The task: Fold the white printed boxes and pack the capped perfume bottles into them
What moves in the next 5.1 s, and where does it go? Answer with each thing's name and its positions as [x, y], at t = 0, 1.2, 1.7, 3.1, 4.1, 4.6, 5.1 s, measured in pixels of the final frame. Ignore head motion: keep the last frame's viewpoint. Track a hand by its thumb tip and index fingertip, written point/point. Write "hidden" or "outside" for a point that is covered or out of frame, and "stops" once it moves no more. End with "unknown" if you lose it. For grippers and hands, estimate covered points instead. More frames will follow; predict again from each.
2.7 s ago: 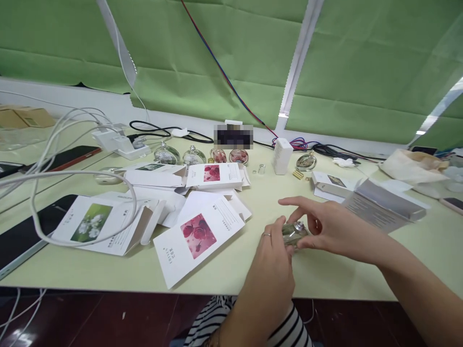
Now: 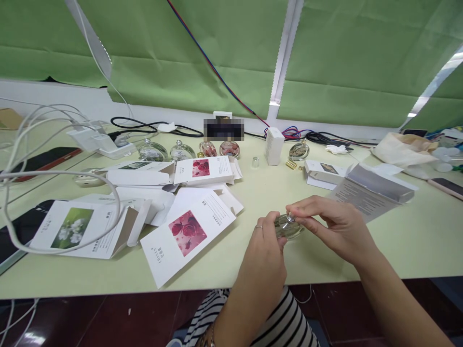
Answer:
round greenish glass perfume bottle: [287, 227] [287, 223] [282, 222] [285, 226] [288, 235] [305, 217] [325, 197]
silver perfume cap: [255, 162] [272, 181] [301, 207] [293, 211] [302, 225] [335, 205] [378, 178]
white perfume box with printed text: [367, 193] [367, 193] [367, 193] [367, 193] [367, 193] [306, 206] [314, 220]
left hand: [278, 239]/[282, 217] [278, 238]/[282, 217] [279, 238]/[282, 216] [280, 240]/[283, 217] [298, 242]/[272, 204] [291, 237]/[277, 209] [281, 244]/[289, 231]
right hand: [298, 218]/[292, 217] [272, 182]/[264, 181] [315, 212]/[313, 203] [363, 219]/[444, 201] [305, 245]/[305, 228] unknown

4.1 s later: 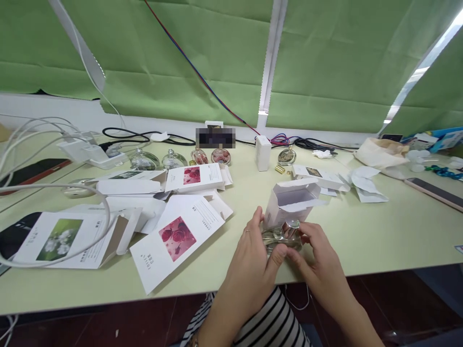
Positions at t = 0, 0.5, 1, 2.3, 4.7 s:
round greenish glass perfume bottle: [282, 239] [296, 221] [313, 200] [298, 225] [289, 220]
silver perfume cap: [292, 227] [319, 208] [355, 180] [300, 218] [289, 215]
white perfume box with printed text: [291, 206] [291, 209] [300, 222] [300, 222] [288, 225]
left hand: [282, 243]/[259, 208] [278, 239]/[265, 213] [269, 246]/[277, 233] [271, 247]/[279, 234] unknown

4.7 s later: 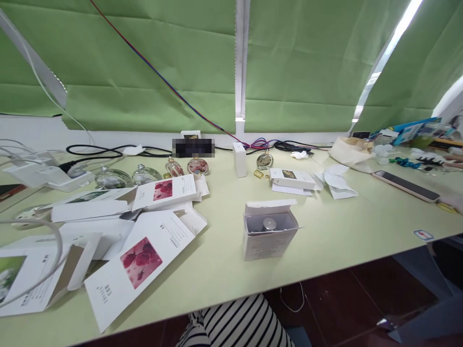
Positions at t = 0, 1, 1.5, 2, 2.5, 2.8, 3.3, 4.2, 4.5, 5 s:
white perfume box with printed text: [269, 234] [269, 234] [269, 234] [269, 234] [254, 193] [251, 189] [253, 193] [256, 198] stops

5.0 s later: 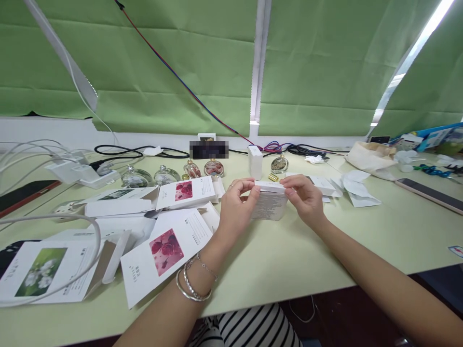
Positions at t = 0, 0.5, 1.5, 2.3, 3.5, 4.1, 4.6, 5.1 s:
white perfume box with printed text: [269, 200] [269, 200] [270, 200] [270, 195] [243, 165] stops
white box with pink rose picture: [166, 253] [166, 253] [166, 253] [166, 253] [166, 253] [166, 253] [174, 253] [257, 227]
left hand: [259, 187]/[258, 190] [259, 188]/[256, 191] [255, 190]/[258, 189] [254, 200]/[259, 192] [261, 227]/[266, 226] [266, 230]/[268, 228] [179, 264]/[177, 225] [263, 250]/[263, 211]
right hand: [288, 190]/[284, 189] [288, 190]/[284, 190] [288, 191]/[283, 191] [273, 200]/[274, 190] [247, 163]/[245, 147] [273, 189]/[268, 182] [270, 195]/[264, 193] [274, 192]/[269, 191]

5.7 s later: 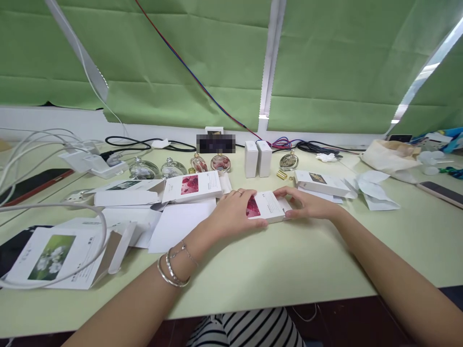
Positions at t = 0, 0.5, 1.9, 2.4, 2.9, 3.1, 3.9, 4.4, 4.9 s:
white box with pink rose picture: [257, 207] [257, 208] [258, 210] [280, 205] [295, 206] [300, 202] stops
plain white cardboard box insert: [179, 224] [179, 224] [179, 224] [179, 224] [197, 231] [233, 235] [248, 220] stops
left hand: [267, 223]/[256, 193] [267, 223]/[255, 193] [268, 226]/[259, 196] [248, 204]/[242, 186] [234, 293]/[223, 250] [260, 291]/[255, 252] [240, 244]/[245, 205] [242, 243]/[248, 212] [241, 242]/[247, 210]
right hand: [284, 215]/[273, 197] [293, 224]/[279, 192] [280, 213]/[273, 191] [288, 217]/[281, 199] [289, 199]/[284, 193] [267, 230]/[258, 210] [261, 241]/[258, 213] [267, 241]/[261, 218] [266, 241]/[263, 218]

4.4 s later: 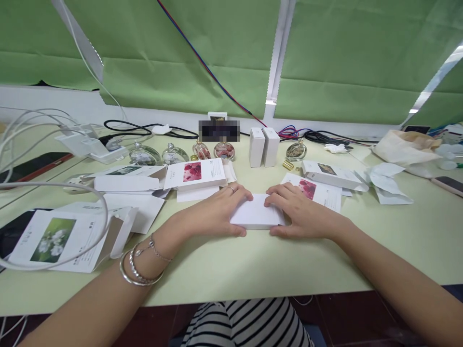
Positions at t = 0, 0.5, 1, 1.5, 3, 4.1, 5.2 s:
plain white cardboard box insert: [257, 211] [254, 210] [262, 168] [240, 182] [258, 211] [260, 211] [260, 207]
left hand: [246, 232]/[252, 201] [245, 232]/[251, 199] [253, 190]/[214, 139] [264, 216]/[268, 195] [242, 225]/[246, 191] [234, 217]/[241, 207] [238, 213]/[242, 202]
right hand: [272, 231]/[266, 208] [271, 231]/[268, 208] [279, 201]/[286, 179] [272, 215]/[269, 198] [274, 227]/[267, 199] [279, 234]/[272, 204] [272, 228]/[273, 203]

